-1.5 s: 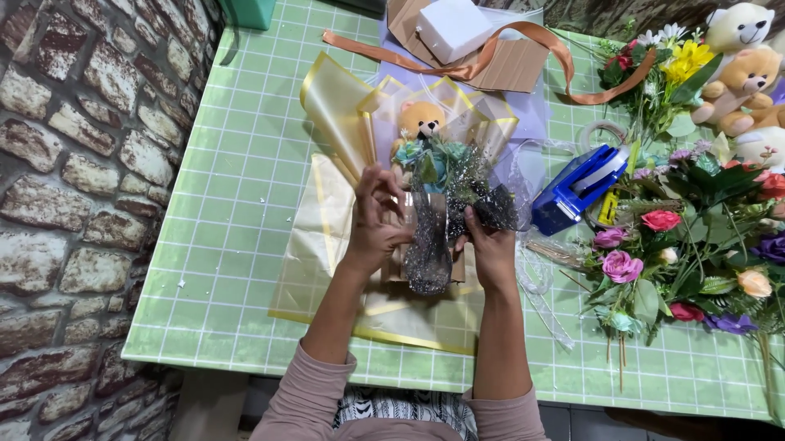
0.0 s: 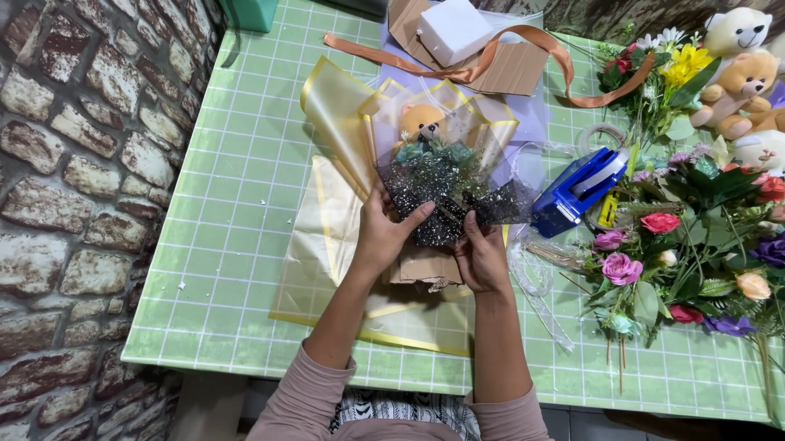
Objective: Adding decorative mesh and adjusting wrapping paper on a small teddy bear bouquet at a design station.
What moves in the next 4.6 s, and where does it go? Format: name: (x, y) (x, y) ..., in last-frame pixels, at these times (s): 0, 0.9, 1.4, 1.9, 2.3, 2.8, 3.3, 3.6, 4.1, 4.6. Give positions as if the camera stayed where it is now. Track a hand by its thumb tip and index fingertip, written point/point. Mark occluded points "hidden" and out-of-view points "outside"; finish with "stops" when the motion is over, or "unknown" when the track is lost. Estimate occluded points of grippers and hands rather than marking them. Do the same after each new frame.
black glitter mesh: (449, 196) (451, 209) (448, 198) (439, 192) (437, 189) (437, 189) (432, 188) (433, 186) (429, 196) (427, 199)
left hand: (435, 207)/(403, 173) (452, 218)/(435, 216) (432, 207)/(419, 198) (431, 199)/(411, 173) (434, 205)/(414, 242) (417, 202)/(416, 213) (423, 201)/(408, 193) (416, 206)/(411, 210) (426, 221)/(417, 237) (425, 216)/(379, 175)
right hand: (471, 213)/(468, 224) (460, 225)/(460, 196) (450, 227)/(476, 193) (447, 216)/(457, 198) (443, 218)/(471, 183) (443, 220)/(472, 186) (435, 228)/(466, 189) (431, 225)/(461, 189) (423, 240)/(446, 199) (432, 230)/(454, 192)

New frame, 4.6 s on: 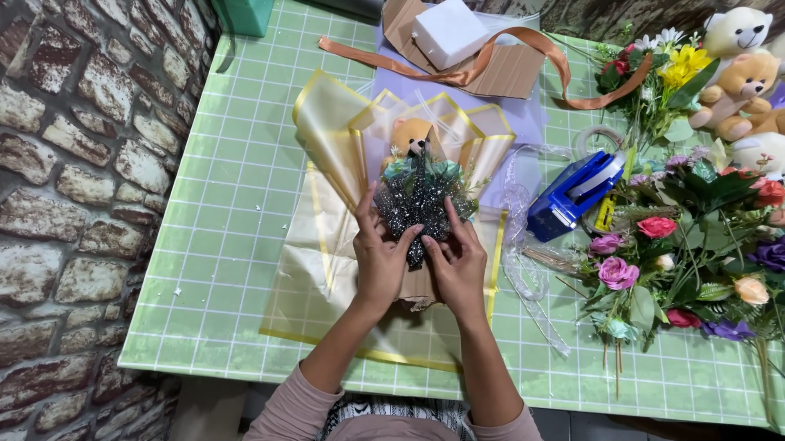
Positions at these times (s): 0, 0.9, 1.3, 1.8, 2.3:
left hand: (418, 223)/(371, 183) (411, 227)/(403, 215) (403, 230)/(408, 223) (403, 234)/(416, 209) (406, 225)/(376, 209)
right hand: (426, 237)/(448, 198) (420, 232)/(444, 196) (423, 232)/(423, 212) (424, 242)/(415, 207) (425, 243)/(425, 215)

